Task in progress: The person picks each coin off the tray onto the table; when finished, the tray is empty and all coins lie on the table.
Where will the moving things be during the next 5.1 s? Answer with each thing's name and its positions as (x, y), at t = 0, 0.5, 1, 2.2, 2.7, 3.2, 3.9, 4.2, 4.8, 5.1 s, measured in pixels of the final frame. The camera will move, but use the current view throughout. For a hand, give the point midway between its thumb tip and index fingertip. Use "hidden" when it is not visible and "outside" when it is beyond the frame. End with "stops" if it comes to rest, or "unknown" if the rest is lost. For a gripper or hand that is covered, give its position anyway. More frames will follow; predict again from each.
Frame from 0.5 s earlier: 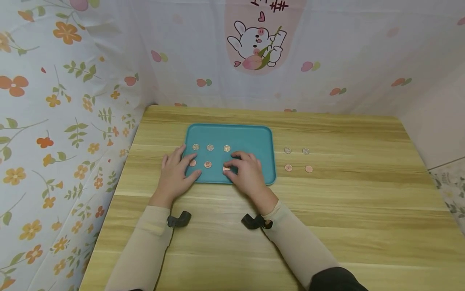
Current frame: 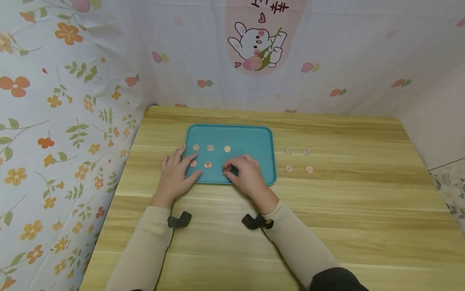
copper coin: (225, 170) (225, 171) (226, 171) (250, 165) (271, 163) (298, 166) (324, 171) (327, 171) stops
right hand: (226, 171) (225, 173) (224, 172) (250, 167) (272, 166) (298, 169) (324, 173) (329, 173) stops

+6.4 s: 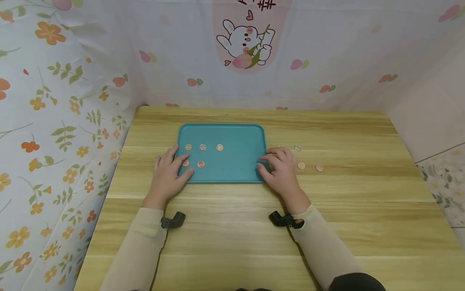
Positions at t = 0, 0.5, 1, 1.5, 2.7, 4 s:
right hand: (262, 162) (243, 164) (219, 172) (210, 168) (203, 165) (199, 170)

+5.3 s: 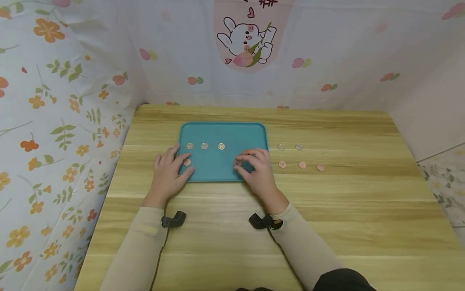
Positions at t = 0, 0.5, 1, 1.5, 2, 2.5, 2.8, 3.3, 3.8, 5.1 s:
copper coin: (238, 162) (273, 158) (311, 158) (318, 155) (317, 151) (316, 150) (316, 149) (316, 149) hidden (316, 149)
right hand: (238, 164) (272, 157) (313, 157) (320, 154) (318, 149) (318, 147) (317, 147) (324, 142) (293, 146) (263, 150)

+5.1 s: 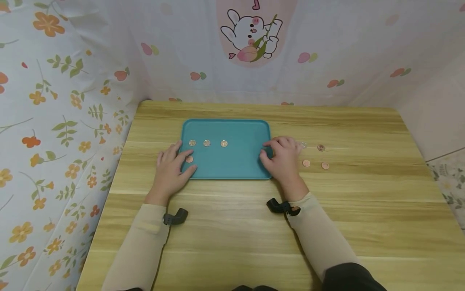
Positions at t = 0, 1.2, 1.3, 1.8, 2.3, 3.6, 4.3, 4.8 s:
pale gold coin: (224, 143) (224, 143) (223, 143) (225, 147) (224, 147) (228, 151) stops
right hand: (266, 148) (228, 149) (226, 149) (225, 149) (226, 149) (229, 150) stops

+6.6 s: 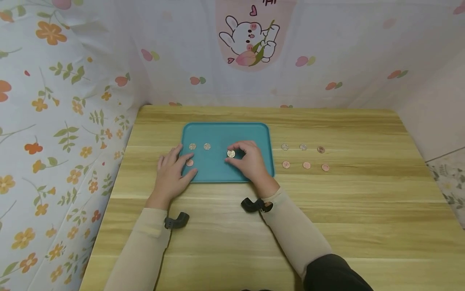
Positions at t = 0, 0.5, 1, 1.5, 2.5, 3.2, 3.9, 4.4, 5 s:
pale gold coin: (231, 154) (245, 156) (270, 156) (305, 159) (346, 168) stops
right hand: (229, 155) (244, 158) (268, 157) (305, 159) (348, 169) (347, 168) (350, 169) (349, 163) (307, 152)

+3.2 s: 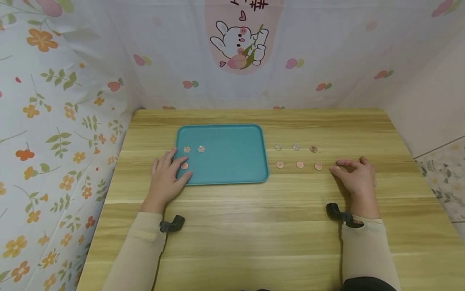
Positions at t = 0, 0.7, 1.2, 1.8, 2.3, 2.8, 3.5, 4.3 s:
right hand: (339, 167) (342, 167) (341, 161) (300, 152) (262, 150) (223, 154) (202, 152) (206, 152)

